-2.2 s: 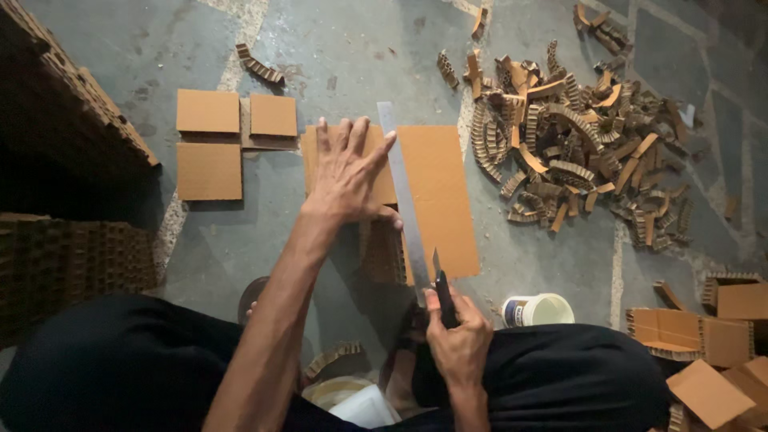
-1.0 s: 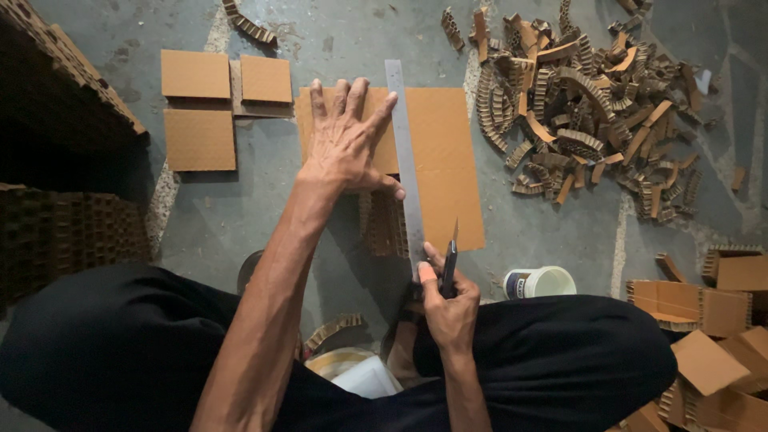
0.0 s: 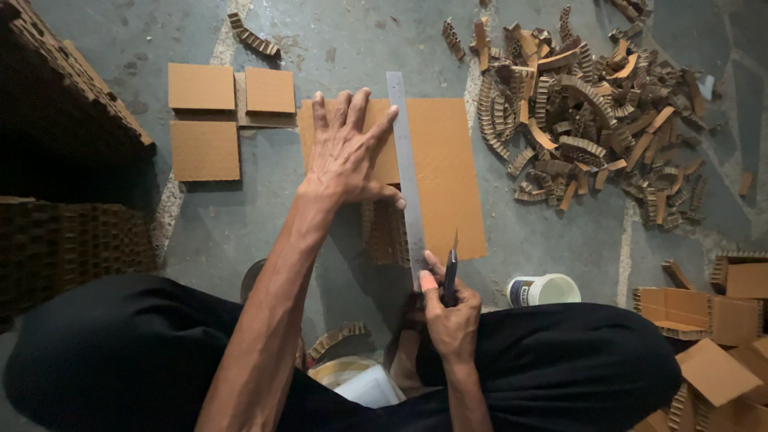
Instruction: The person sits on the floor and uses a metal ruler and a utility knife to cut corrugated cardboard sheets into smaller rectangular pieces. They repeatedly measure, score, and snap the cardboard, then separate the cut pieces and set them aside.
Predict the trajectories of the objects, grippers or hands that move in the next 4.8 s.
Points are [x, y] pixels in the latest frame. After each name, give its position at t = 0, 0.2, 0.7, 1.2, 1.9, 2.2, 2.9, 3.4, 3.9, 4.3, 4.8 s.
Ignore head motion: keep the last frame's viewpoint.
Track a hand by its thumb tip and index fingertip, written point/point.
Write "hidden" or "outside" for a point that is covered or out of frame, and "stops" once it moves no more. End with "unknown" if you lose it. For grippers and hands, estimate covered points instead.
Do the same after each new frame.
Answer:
black and blue utility knife: [450, 277] [449, 276] [450, 277] [451, 275] [451, 278] [450, 279] [450, 278] [443, 277] [467, 267] [420, 144] [413, 135]
right hand: [424, 275]/[428, 255] [423, 276]/[427, 254] [424, 275]/[427, 254] [424, 276]/[427, 254] [425, 278]/[426, 257] [425, 276]/[426, 254] [424, 277]/[425, 254] [420, 275]/[423, 253] [445, 270]/[457, 257] [429, 156]/[429, 135] [420, 150]/[423, 127]

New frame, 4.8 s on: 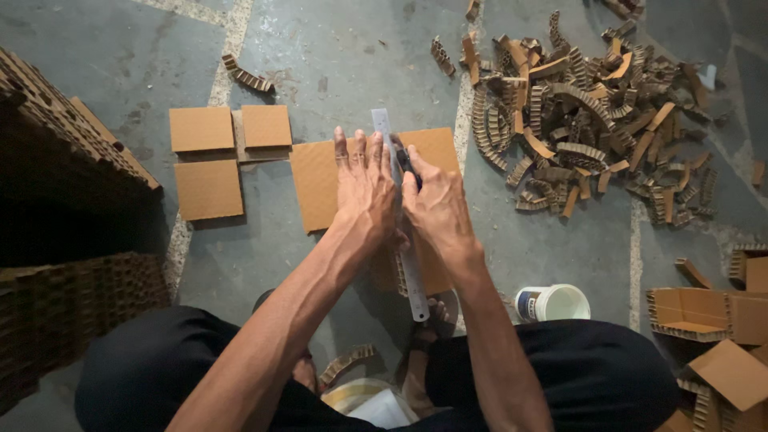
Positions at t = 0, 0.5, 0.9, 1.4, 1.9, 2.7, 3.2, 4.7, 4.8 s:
metal ruler: [400, 215] [399, 217] [399, 216] [403, 214] [402, 209] [404, 205] [425, 201] [456, 193] [456, 193]
black and blue utility knife: [406, 164] [408, 167] [406, 161] [410, 160] [428, 236] [492, 360] [493, 304] [412, 158] [411, 159]
L-shaped cardboard sheet: [400, 194] [399, 196] [396, 194] [399, 193] [410, 188] [415, 189] [405, 194] [388, 188] [387, 188]
left hand: [396, 250]/[383, 145] [394, 248]/[384, 148] [397, 246]/[383, 145] [396, 245]/[388, 147] [401, 243]/[385, 141] [405, 246]/[384, 137] [388, 245]/[372, 130] [377, 224]/[362, 129] [379, 224]/[361, 128]
right hand: [413, 179]/[415, 155] [406, 172]/[409, 146] [404, 169]/[408, 143] [405, 160]/[404, 135] [424, 240]/[424, 211] [478, 365]/[496, 330] [460, 290]/[473, 298] [412, 164]/[414, 139] [410, 161]/[411, 136]

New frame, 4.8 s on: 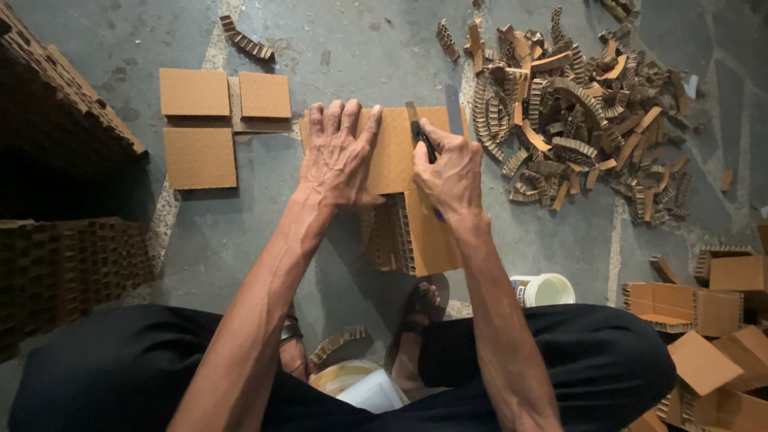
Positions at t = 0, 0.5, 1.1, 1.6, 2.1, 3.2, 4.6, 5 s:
black and blue utility knife: [424, 140] [424, 126] [438, 186] [452, 283] [451, 290] [454, 274] [419, 158] [435, 258]
right hand: [423, 142]/[425, 116] [428, 126]/[419, 117] [440, 191]/[439, 181] [449, 290]/[446, 264] [445, 296]/[445, 270] [454, 286]/[463, 255] [416, 154]/[431, 140] [434, 263]/[439, 246]

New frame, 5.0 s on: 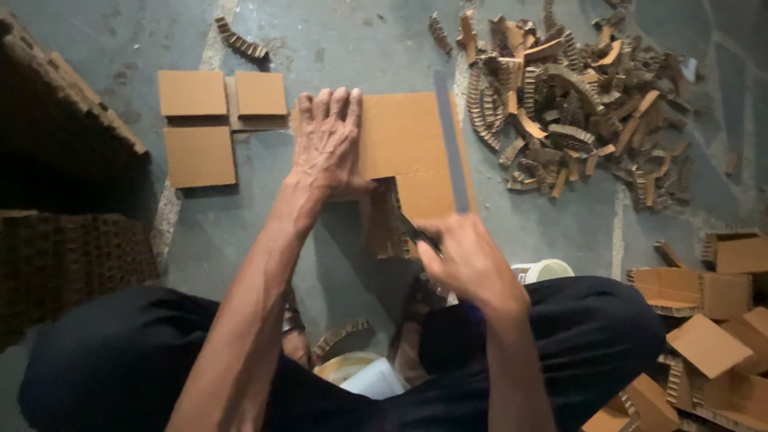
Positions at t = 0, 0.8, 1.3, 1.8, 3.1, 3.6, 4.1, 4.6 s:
metal ruler: [454, 166] [462, 167] [447, 178] [440, 128] [440, 128] [440, 128] [444, 165] [432, 182]
black and blue utility knife: [424, 240] [501, 281] [491, 250] [425, 153] [420, 139] [430, 199] [464, 222] [461, 233]
L-shaped cardboard sheet: [389, 158] [394, 178] [396, 179] [386, 176] [382, 173] [387, 174] [397, 178] [401, 181]
left hand: [379, 192]/[350, 89] [414, 240]/[326, 163] [414, 311]/[394, 187] [408, 304]/[400, 198] [412, 303]/[398, 195] [411, 300]/[399, 194] [413, 214]/[393, 141] [416, 202]/[395, 117]
right hand: [422, 244]/[428, 229] [475, 262]/[480, 252] [479, 250]/[477, 234] [423, 152]/[431, 130] [423, 138]/[419, 123] [423, 196]/[423, 182] [444, 218]/[473, 199] [445, 227]/[445, 215]

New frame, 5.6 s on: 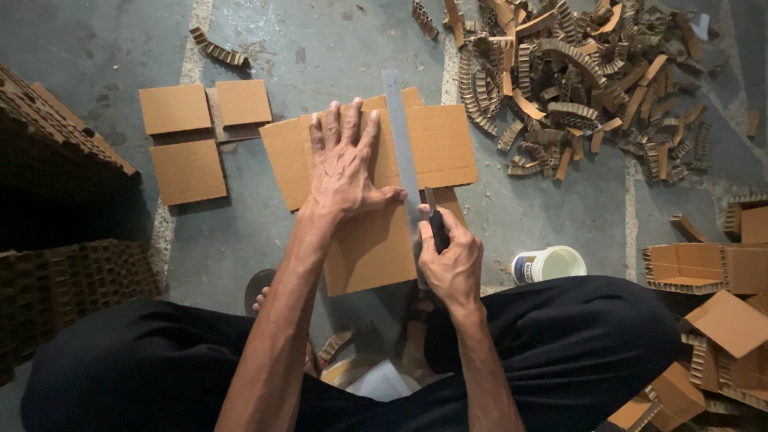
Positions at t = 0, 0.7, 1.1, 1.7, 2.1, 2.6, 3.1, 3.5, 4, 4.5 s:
black and blue utility knife: [438, 228] [437, 227] [437, 226] [437, 226] [435, 227] [435, 227] [436, 225] [435, 224] [444, 222] [423, 148]
left hand: [401, 203]/[370, 112] [401, 202]/[392, 123] [402, 201]/[392, 122] [400, 201]/[391, 122] [401, 201]/[391, 122] [400, 201]/[390, 121] [400, 201]/[390, 120] [400, 195]/[387, 119] [401, 187]/[390, 116] [398, 184]/[388, 124]
right hand: [423, 220]/[425, 205] [423, 221]/[426, 206] [423, 219]/[425, 203] [423, 219]/[425, 204] [422, 220]/[424, 205] [421, 221]/[423, 206] [422, 219]/[422, 204] [420, 219]/[422, 203] [425, 222]/[440, 206] [415, 141]/[424, 112]

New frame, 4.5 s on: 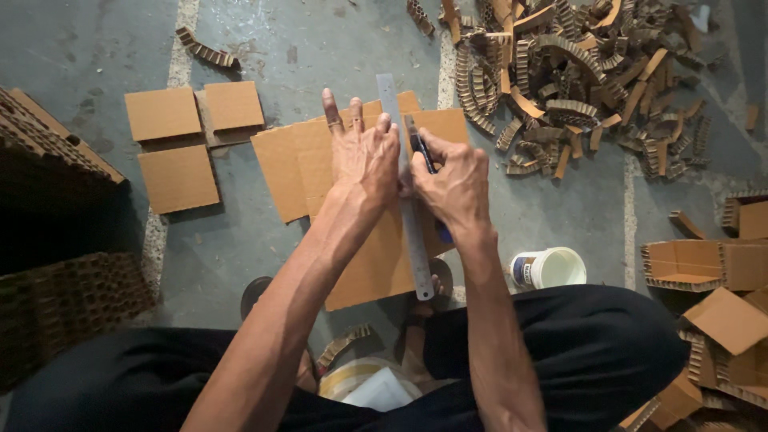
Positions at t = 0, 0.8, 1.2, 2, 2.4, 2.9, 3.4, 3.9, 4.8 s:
metal ruler: [404, 187] [417, 187] [435, 245] [396, 234] stops
black and blue utility knife: [424, 157] [431, 187] [440, 246] [426, 165] [422, 162] [426, 143] [441, 200] [452, 202] [414, 164]
L-shaped cardboard sheet: [374, 186] [376, 183] [384, 190] [376, 194] [372, 195] [367, 191] [373, 192] [375, 203] [380, 200]
left hand: [398, 192]/[387, 129] [397, 194]/[389, 122] [404, 199]/[391, 130] [417, 318]/[379, 219] [415, 315]/[379, 217] [413, 315]/[375, 216] [416, 314]/[379, 222] [407, 306]/[379, 222] [427, 325]/[385, 224]
right hand: [415, 150]/[424, 119] [426, 184]/[419, 164] [424, 249]/[441, 231] [425, 166]/[429, 137] [421, 163]/[426, 135] [424, 143]/[409, 129] [432, 202]/[430, 182] [441, 205]/[448, 171] [413, 169]/[418, 141]

